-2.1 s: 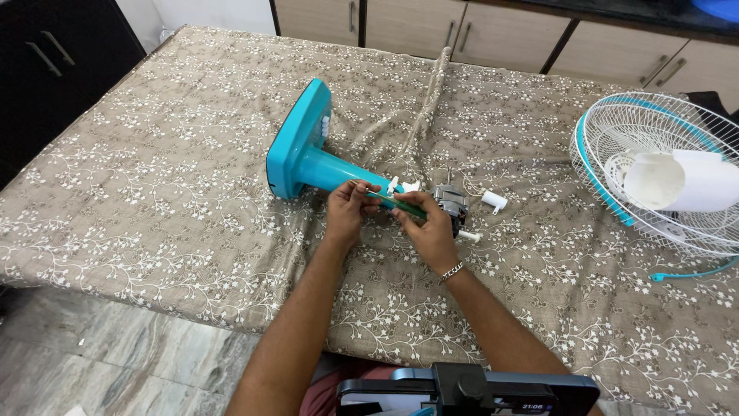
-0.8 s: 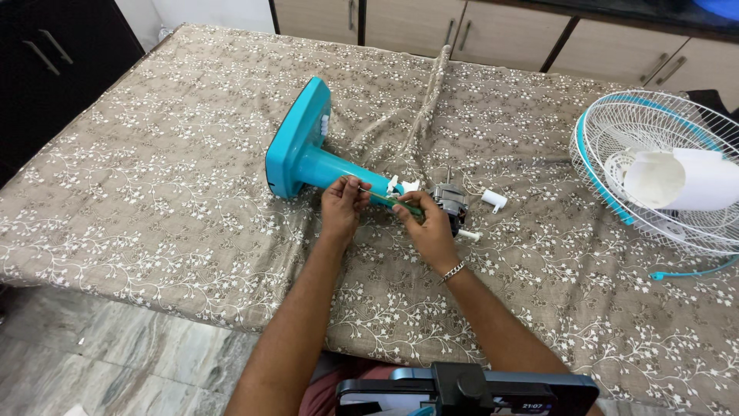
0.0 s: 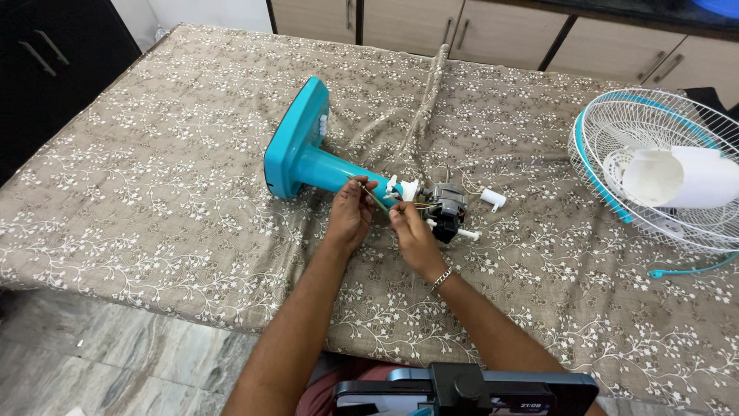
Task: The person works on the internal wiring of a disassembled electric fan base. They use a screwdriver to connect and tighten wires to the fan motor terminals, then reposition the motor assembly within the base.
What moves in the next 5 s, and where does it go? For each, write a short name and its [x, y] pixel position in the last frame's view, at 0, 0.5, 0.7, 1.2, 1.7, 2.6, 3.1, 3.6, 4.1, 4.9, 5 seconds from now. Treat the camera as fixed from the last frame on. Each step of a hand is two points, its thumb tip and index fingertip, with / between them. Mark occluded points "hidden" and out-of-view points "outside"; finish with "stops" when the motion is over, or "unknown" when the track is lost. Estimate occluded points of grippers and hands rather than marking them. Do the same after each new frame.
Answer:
right hand: [392, 214]/[390, 213] [386, 220]/[378, 223] [389, 217]/[382, 222] [387, 216]/[382, 216] [384, 218]/[385, 217] [395, 211]/[385, 225] [387, 218]/[386, 218] stops

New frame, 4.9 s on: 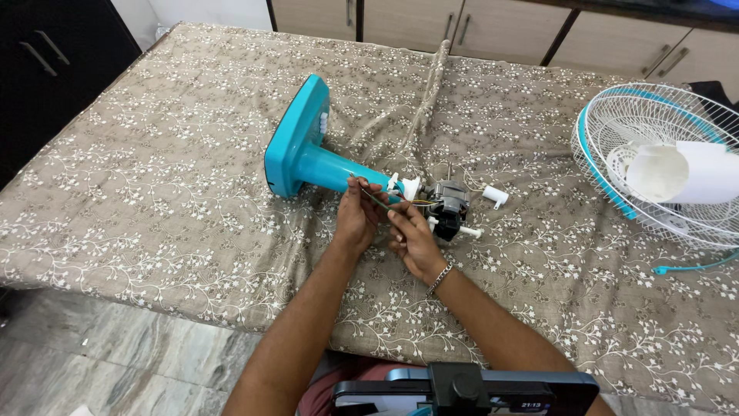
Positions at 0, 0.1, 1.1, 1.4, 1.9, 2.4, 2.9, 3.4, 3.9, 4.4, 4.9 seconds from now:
right hand: [392, 213]/[392, 213] [393, 213]/[391, 217] [390, 216]/[390, 213] [399, 209]/[384, 221] [396, 212]/[382, 218] [389, 214]/[384, 223] [388, 216]/[380, 225] [391, 215]/[381, 229] [390, 214]/[378, 225] [389, 215]/[380, 223] [393, 213]/[384, 223]

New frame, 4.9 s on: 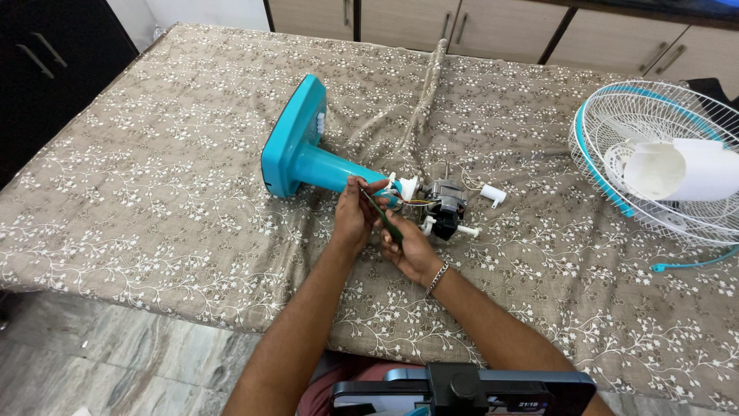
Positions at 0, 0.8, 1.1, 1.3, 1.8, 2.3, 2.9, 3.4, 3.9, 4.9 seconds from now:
right hand: [391, 213]/[382, 223] [390, 214]/[387, 212] [392, 213]/[380, 226] [386, 217]/[382, 220] [389, 214]/[383, 216] [385, 219]/[384, 218] [386, 218]/[386, 215] [380, 227]/[373, 218] [394, 213]/[378, 223] [386, 216]/[374, 220]

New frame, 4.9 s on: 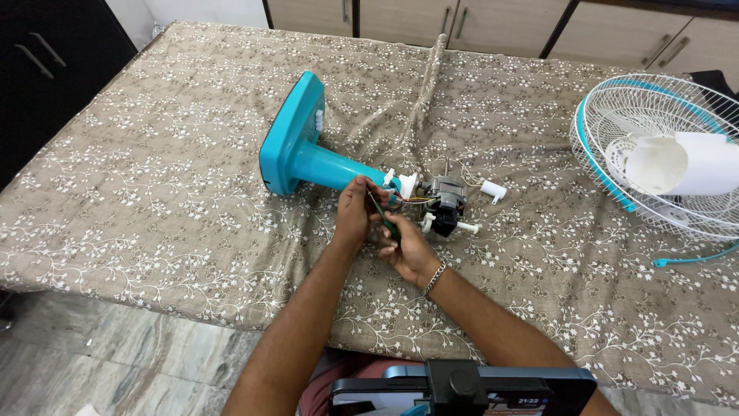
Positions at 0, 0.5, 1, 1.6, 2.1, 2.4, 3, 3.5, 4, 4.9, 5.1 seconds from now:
green-handled screwdriver: [385, 218] [386, 218] [387, 220] [389, 220] [390, 224] [390, 226] [389, 228] [390, 227] [388, 229] [390, 231] [391, 235]

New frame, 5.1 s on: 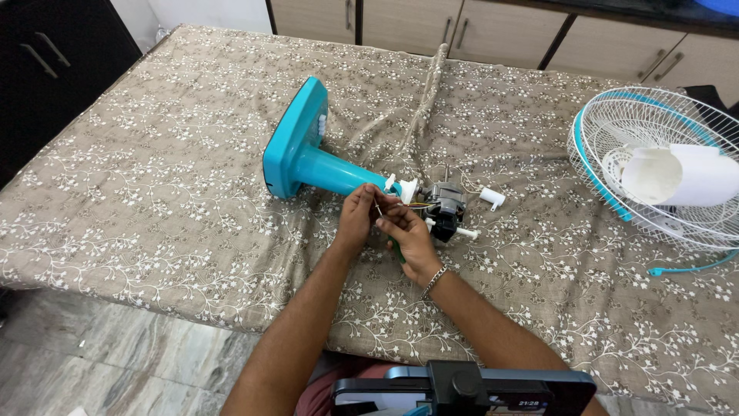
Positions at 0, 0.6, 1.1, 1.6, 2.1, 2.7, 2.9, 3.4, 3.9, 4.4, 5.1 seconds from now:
green-handled screwdriver: [391, 238] [412, 214] [419, 213] [422, 214] [423, 213] [423, 213] [421, 213] [425, 210] [424, 224] [429, 206] [501, 210]
left hand: [367, 185]/[381, 197] [385, 198]/[398, 195] [387, 210]/[386, 183] [389, 208]/[384, 199] [384, 200]/[385, 201] [388, 200]/[391, 195] [384, 196]/[384, 200] [389, 203]/[391, 192] [382, 201]/[384, 195] [401, 210]/[398, 201] [421, 199]/[406, 184]
right hand: [382, 221]/[389, 217] [396, 208]/[389, 211] [398, 213]/[399, 211] [399, 211]/[398, 204] [401, 207]/[399, 199] [404, 203]/[402, 196] [402, 205]/[400, 200] [406, 201]/[407, 201] [419, 198]/[410, 209] [416, 197]/[406, 193] [470, 205]/[465, 205]

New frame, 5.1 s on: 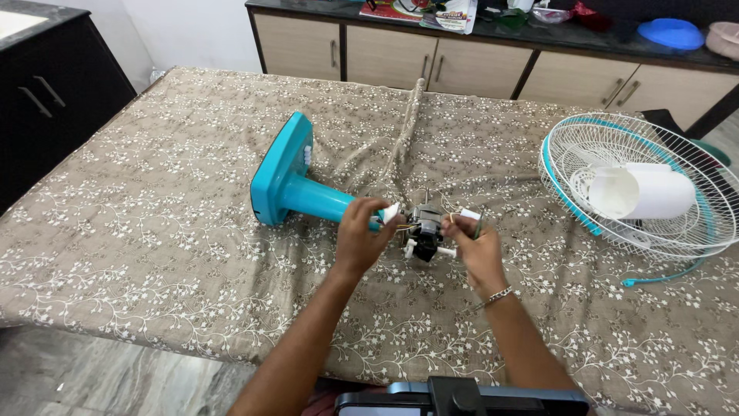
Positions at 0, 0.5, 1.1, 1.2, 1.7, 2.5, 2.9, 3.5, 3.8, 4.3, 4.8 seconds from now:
green-handled screwdriver: [477, 228] [491, 228] [476, 237] [476, 236] [448, 215] hidden hidden [412, 199] [408, 197] [394, 199] [396, 203]
left hand: [401, 221]/[386, 208] [347, 211]/[343, 211] [355, 208]/[358, 212] [356, 208]/[359, 213] [358, 211]/[359, 214] [357, 212]/[365, 213] [359, 213]/[369, 221] [372, 218]/[367, 214] stops
right hand: [448, 224]/[443, 225] [475, 238]/[477, 234] [470, 246]/[464, 240] [472, 246]/[465, 239] [438, 217]/[432, 209] [388, 247]/[377, 242] [382, 243]/[373, 236] [397, 204]/[398, 203] [395, 199]/[393, 202] [382, 205]/[385, 209] [382, 207]/[388, 212]

